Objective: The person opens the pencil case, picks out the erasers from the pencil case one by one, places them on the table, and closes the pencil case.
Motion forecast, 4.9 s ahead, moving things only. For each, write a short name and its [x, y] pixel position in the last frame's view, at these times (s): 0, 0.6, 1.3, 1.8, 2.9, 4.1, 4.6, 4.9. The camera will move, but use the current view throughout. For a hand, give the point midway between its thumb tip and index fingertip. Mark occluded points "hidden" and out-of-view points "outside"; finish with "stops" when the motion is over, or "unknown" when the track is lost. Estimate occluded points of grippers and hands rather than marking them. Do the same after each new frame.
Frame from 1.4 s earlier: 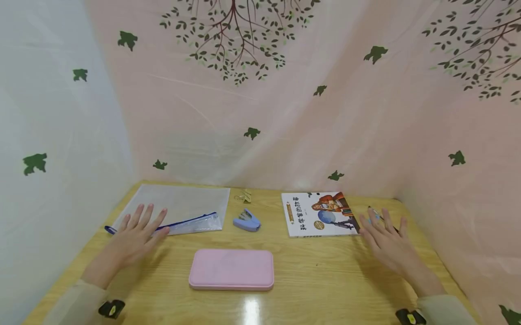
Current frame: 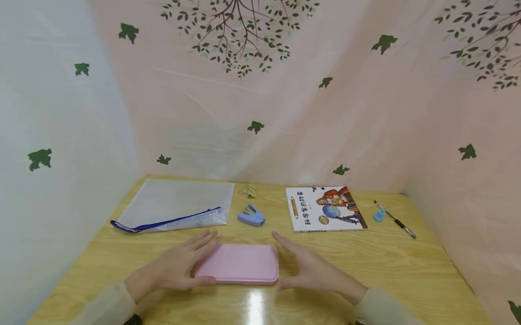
pink pencil case: [236, 264] [236, 263] [237, 263] [237, 262] [236, 261] [238, 254] stops
left hand: [219, 258] [214, 262] [214, 264] [216, 263] [209, 252] [204, 243] stops
right hand: [275, 258] [264, 262] [262, 264] [264, 263] [268, 241] [278, 228] [269, 246] [266, 255]

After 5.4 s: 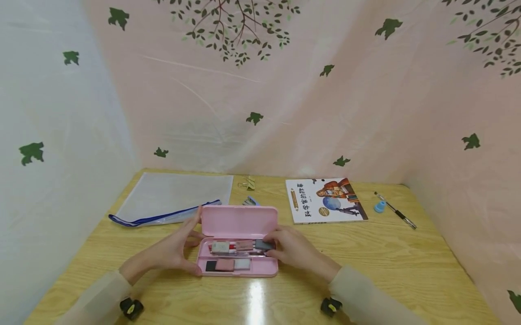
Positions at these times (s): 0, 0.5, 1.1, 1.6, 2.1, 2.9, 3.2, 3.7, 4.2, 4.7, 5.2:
dark gray eraser: [264, 245] [264, 247] [265, 250] [282, 240] [314, 238] stops
right hand: [266, 248] [266, 248] [264, 251] [282, 242] [312, 240] [312, 239] [311, 239] [313, 237] [298, 234] [261, 246] [251, 249]

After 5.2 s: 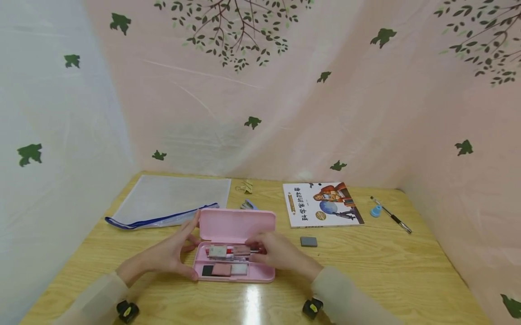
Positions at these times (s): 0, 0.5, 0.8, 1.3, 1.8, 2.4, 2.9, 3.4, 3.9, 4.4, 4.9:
dusty pink patterned eraser: [241, 250] [241, 250] [242, 251] [241, 252] [250, 251] [310, 237] [329, 240] stops
right hand: [248, 252] [247, 253] [246, 254] [247, 255] [257, 253] [316, 239] [334, 242] [333, 241] [335, 240] [332, 222] [275, 227]

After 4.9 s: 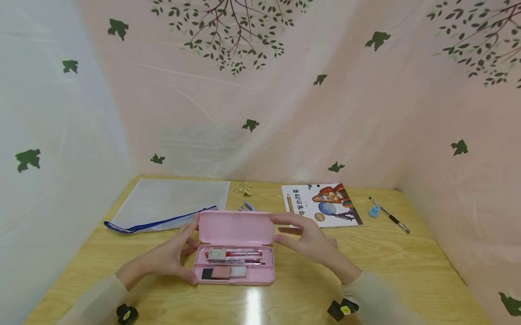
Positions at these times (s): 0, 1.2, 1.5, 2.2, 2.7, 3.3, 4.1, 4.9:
pale green eraser: [217, 255] [216, 255] [216, 255] [215, 255] [216, 254] [230, 241] [319, 225] [348, 242]
right hand: [274, 229] [219, 254] [219, 255] [221, 257] [222, 254] [236, 239] [326, 222] [352, 236]

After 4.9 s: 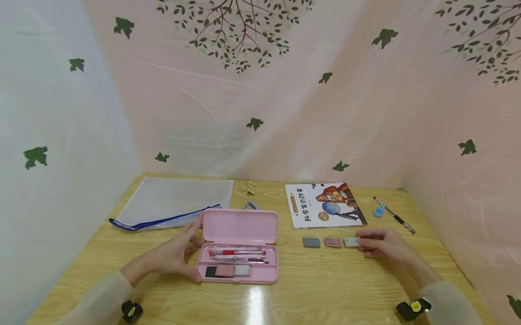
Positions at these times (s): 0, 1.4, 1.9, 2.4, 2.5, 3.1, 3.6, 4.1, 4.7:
right hand: [357, 236] [353, 231] [309, 236] [255, 255] [249, 259] [231, 264] [230, 269] stops

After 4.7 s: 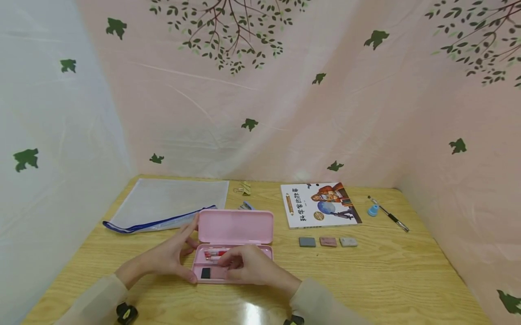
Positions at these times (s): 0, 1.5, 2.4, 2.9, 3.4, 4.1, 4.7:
plain pink eraser: [220, 273] [294, 254] [309, 256] stops
right hand: [222, 271] [299, 246] [313, 250] [317, 250] [297, 245] [247, 260] [239, 269]

